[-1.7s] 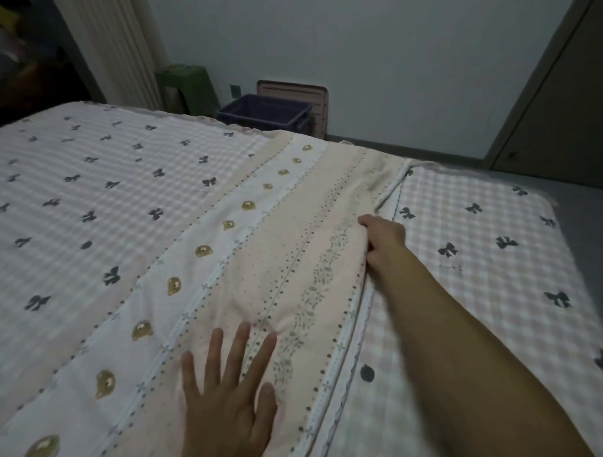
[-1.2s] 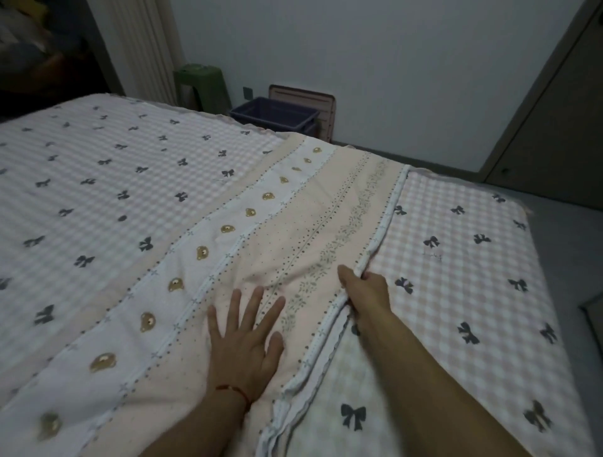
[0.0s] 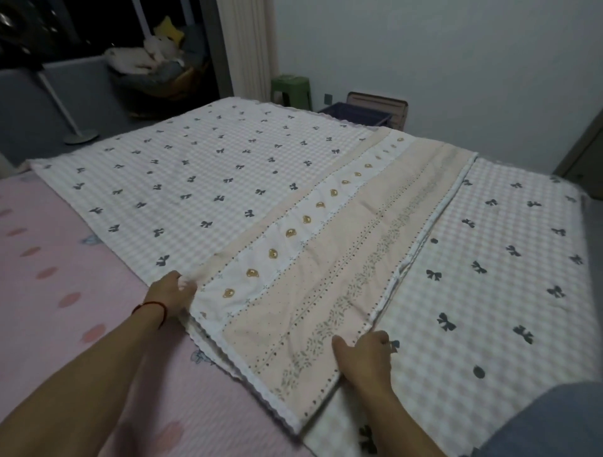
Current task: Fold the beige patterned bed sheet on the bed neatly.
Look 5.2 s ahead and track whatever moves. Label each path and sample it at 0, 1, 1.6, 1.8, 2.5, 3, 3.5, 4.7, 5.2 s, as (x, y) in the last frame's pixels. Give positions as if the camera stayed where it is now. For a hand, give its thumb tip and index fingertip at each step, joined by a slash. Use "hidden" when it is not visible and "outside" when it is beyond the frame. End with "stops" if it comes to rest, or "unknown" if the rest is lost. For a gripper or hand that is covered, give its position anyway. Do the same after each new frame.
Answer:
beige patterned bed sheet: (344, 228) (339, 223) (339, 223) (339, 223) (339, 223) (339, 223) (339, 223) (363, 216) (373, 195)
left hand: (194, 281)/(183, 291) (326, 286)/(321, 265) (454, 244)/(437, 225) (477, 197)/(460, 193) (441, 189)/(425, 178) (429, 154)/(414, 152) (424, 164)/(410, 160) (455, 164)/(477, 178) (467, 144)/(465, 155)
right hand: (335, 337)/(376, 342) (418, 304)/(425, 312) (532, 227)/(526, 217) (514, 188)/(509, 181) (437, 167)/(425, 159) (446, 163)/(430, 155) (384, 147)/(367, 143) (380, 142)/(367, 145) (388, 120)/(381, 127)

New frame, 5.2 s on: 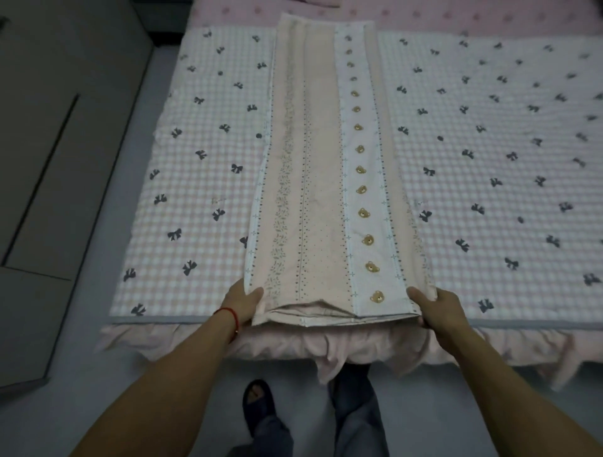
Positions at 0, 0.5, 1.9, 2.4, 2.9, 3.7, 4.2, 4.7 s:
beige patterned bed sheet: (330, 151) (309, 206) (322, 155) (321, 155) (314, 177) (315, 175) (314, 170) (305, 223)
left hand: (261, 287)/(259, 282) (219, 376)/(220, 362) (251, 239)/(241, 238) (239, 245)/(230, 249) (216, 280)/(201, 272) (226, 115)/(234, 128) (251, 198)/(245, 200) (228, 281)/(215, 292)
right hand: (409, 290)/(413, 293) (417, 395)/(425, 404) (377, 245)/(394, 233) (371, 258)/(395, 255) (388, 291)/(403, 305) (404, 121)/(393, 134) (369, 198)/(374, 213) (380, 278)/(395, 294)

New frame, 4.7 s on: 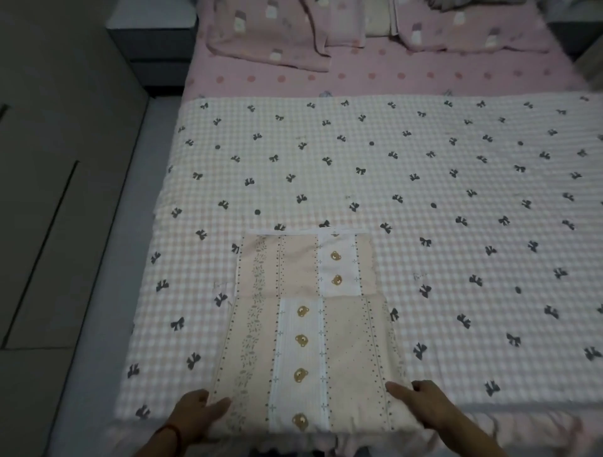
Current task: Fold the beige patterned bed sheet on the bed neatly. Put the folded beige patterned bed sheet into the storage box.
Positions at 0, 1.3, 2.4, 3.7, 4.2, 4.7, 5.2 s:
beige patterned bed sheet: (309, 335) (308, 259) outside outside outside outside outside
left hand: (235, 401)/(222, 406) (259, 266)/(242, 276) outside outside outside outside outside
right hand: (386, 386)/(402, 404) (355, 255)/(365, 268) outside outside outside outside outside

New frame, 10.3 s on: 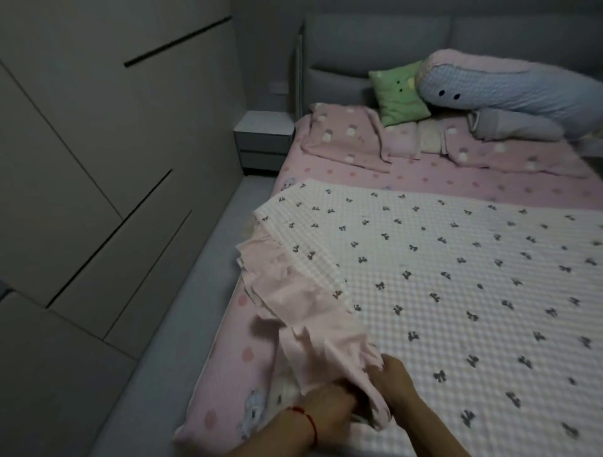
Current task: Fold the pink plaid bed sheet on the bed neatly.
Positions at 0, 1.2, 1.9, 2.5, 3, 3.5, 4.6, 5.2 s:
pink plaid bed sheet with bows: (452, 297) (528, 313) (513, 324) (523, 332) (522, 329) (532, 336) (476, 298) (458, 282)
left hand: (349, 425)/(358, 396) (534, 410)/(529, 403) (340, 411)/(312, 403) (373, 455)/(369, 419) outside (330, 426)/(319, 433) (403, 345)/(390, 323) (390, 258)/(381, 267)
right hand: (361, 364)/(358, 363) outside outside/(536, 442) outside/(520, 428) outside (561, 447)/(567, 446) (450, 326)/(454, 305) (479, 293)/(469, 293)

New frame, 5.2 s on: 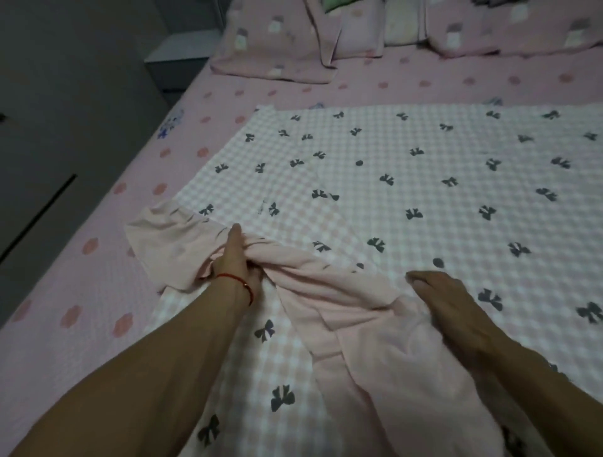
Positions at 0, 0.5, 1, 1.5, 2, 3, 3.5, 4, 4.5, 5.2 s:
pink plaid bed sheet with bows: (405, 254) (439, 253) (445, 281) (422, 262) (422, 262) (438, 252) (450, 287) (450, 287) (460, 312) (454, 309)
left hand: (250, 221)/(252, 239) (444, 127)/(441, 127) (405, 222)/(402, 212) (373, 161)/(377, 146) (368, 171)/(365, 149) (371, 169)/(366, 149) (368, 166)/(365, 146) (403, 308)/(385, 270) outside outside

